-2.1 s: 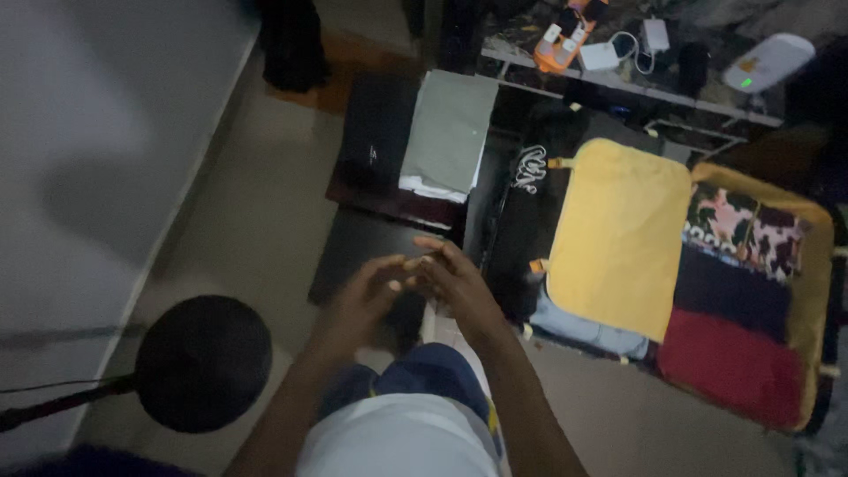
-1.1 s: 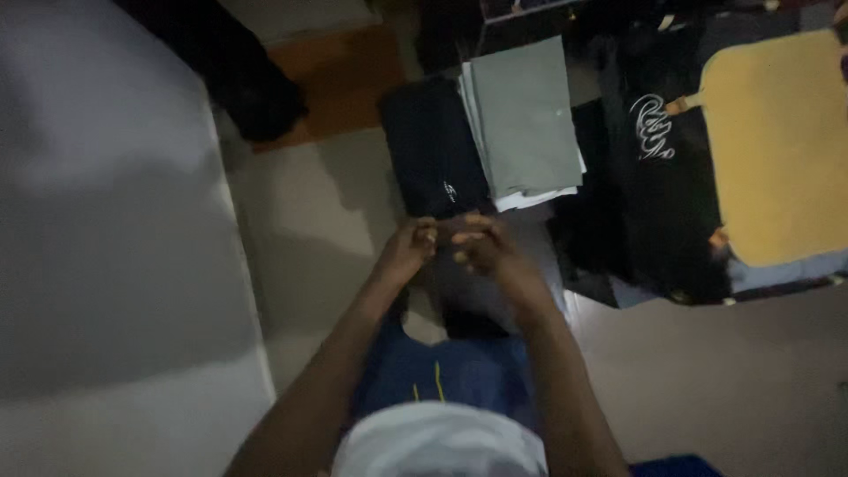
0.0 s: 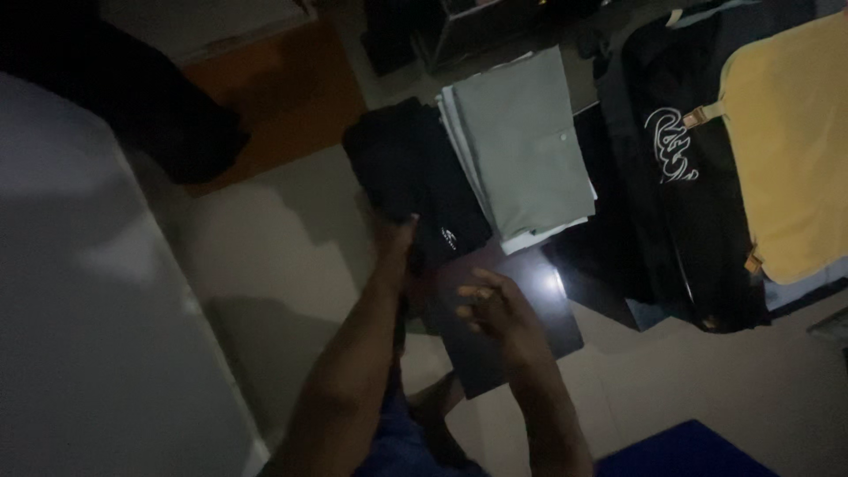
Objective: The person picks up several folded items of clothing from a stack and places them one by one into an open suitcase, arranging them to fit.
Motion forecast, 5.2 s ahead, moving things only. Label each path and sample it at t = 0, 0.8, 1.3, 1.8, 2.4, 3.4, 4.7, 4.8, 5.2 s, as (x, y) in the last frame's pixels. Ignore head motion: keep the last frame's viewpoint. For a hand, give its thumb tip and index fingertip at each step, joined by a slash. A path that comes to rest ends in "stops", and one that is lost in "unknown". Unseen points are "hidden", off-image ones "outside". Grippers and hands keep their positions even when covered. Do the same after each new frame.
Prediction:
black folded shirt with swoosh logo: (415, 179) (403, 174) (484, 266) (712, 370) outside outside outside outside outside
left hand: (419, 214)/(378, 200) (415, 196)/(371, 188) (477, 260)/(447, 232) (761, 392)/(674, 349) unknown
right hand: (490, 289)/(477, 275) (492, 279)/(484, 269) (554, 285)/(535, 269) outside/(817, 362) outside outside outside outside outside

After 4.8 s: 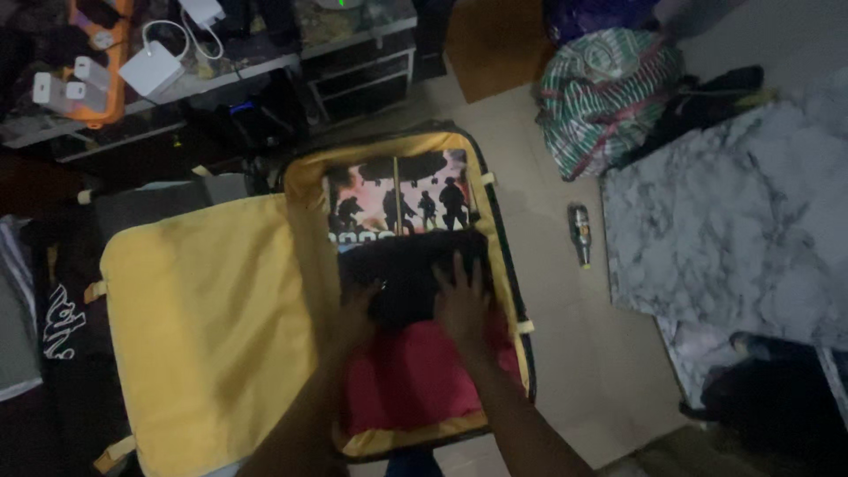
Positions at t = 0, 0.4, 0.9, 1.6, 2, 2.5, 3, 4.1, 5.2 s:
left hand: (385, 317)/(377, 283) (364, 308)/(361, 286) outside/(199, 456) outside outside outside outside outside outside
right hand: (440, 299)/(437, 268) (439, 285)/(451, 260) (233, 440)/(231, 418) outside outside outside outside outside outside

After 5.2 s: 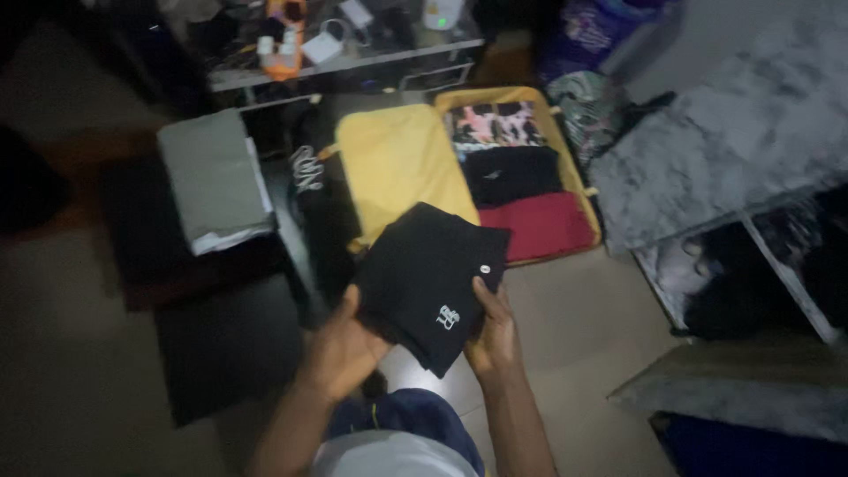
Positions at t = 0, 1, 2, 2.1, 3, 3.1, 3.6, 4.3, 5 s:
black folded shirt with monogram and round sticker: (431, 284) (545, 247) (546, 186) (547, 181) (528, 141) (524, 127) (497, 131) stops
left hand: (353, 290)/(392, 277) (494, 263)/(495, 243) (500, 195)/(494, 178) (501, 193)/(496, 176) (495, 157)/(482, 140) (484, 146)/(469, 138) (489, 154)/(481, 148) (402, 200)/(397, 185) (197, 223)/(201, 227)
right hand: (473, 282)/(476, 262) (607, 252)/(622, 247) (604, 191)/(606, 177) (606, 182)/(606, 168) (576, 130)/(567, 129) (573, 121)/(566, 114) (524, 144)/(532, 123) (448, 168)/(444, 163) (259, 228)/(269, 205)

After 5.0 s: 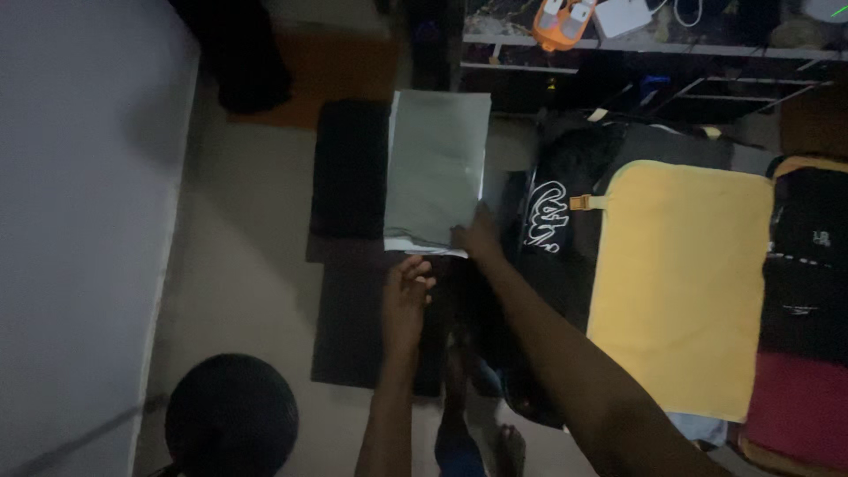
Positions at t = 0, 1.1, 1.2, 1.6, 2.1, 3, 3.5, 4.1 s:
grey-green folded shirt: (437, 167) (659, 361) (720, 378) outside outside outside outside (844, 228)
left hand: (422, 271)/(417, 257) (592, 314)/(620, 300) (664, 334)/(676, 327) outside outside outside/(845, 195) outside (584, 310)/(577, 293)
right hand: (454, 226)/(475, 201) (771, 433)/(716, 377) (831, 475)/(764, 416) outside outside outside outside (765, 323)/(763, 301)

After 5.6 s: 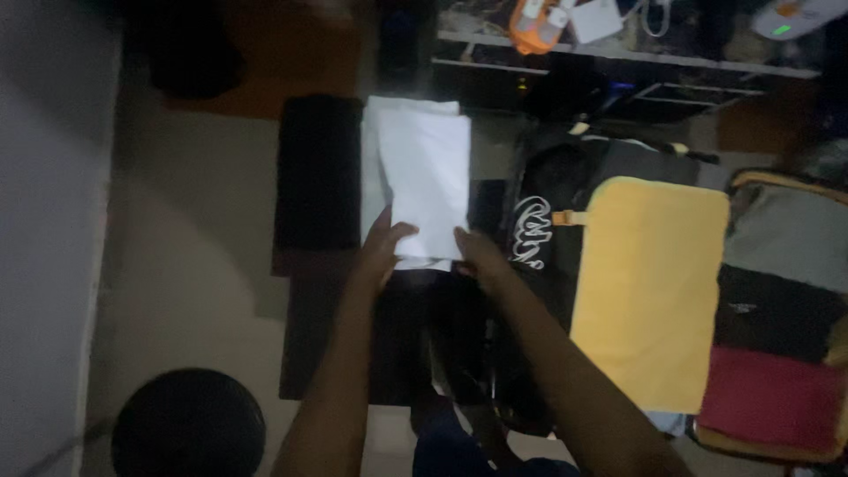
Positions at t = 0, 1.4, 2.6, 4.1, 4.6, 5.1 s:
white folded shirt: (427, 183) (803, 312) (819, 321) stops
pale blue-white folded shirt: (372, 172) (372, 172) (372, 172) (445, 264) (771, 397) (828, 414)
left hand: (415, 234)/(398, 206) (759, 308)/(758, 265) (444, 284)/(436, 270) (448, 299)/(443, 283) (821, 474)/(806, 424) (775, 412)/(750, 373)
right hand: (457, 231)/(454, 235) (781, 351)/(775, 345) (519, 292)/(521, 262) (513, 322)/(481, 319) outside/(821, 391) outside

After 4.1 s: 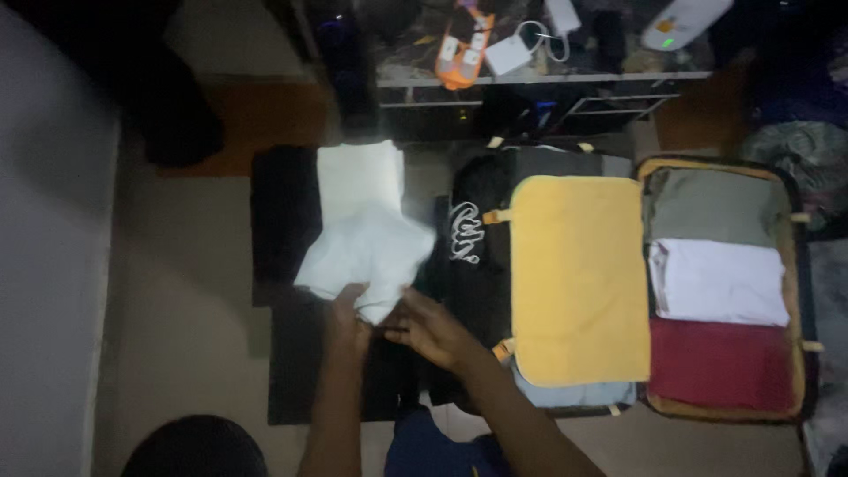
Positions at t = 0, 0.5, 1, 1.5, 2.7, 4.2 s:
pale blue-white folded shirt: (366, 258) (647, 336) (740, 367) (727, 369) (726, 380) (726, 380)
cream folded shirt: (359, 179) (359, 179) (359, 179) (359, 179) (359, 179) (350, 203)
left hand: (363, 284)/(364, 275) (641, 374)/(639, 341) (680, 366)/(659, 336) (668, 367)/(646, 324) (463, 292)/(459, 282) (339, 255)/(333, 252)
right hand: (407, 291)/(387, 295) (731, 354)/(678, 325) (793, 396)/(803, 382) (769, 400)/(797, 400) (529, 289)/(523, 267) (360, 237)/(354, 226)

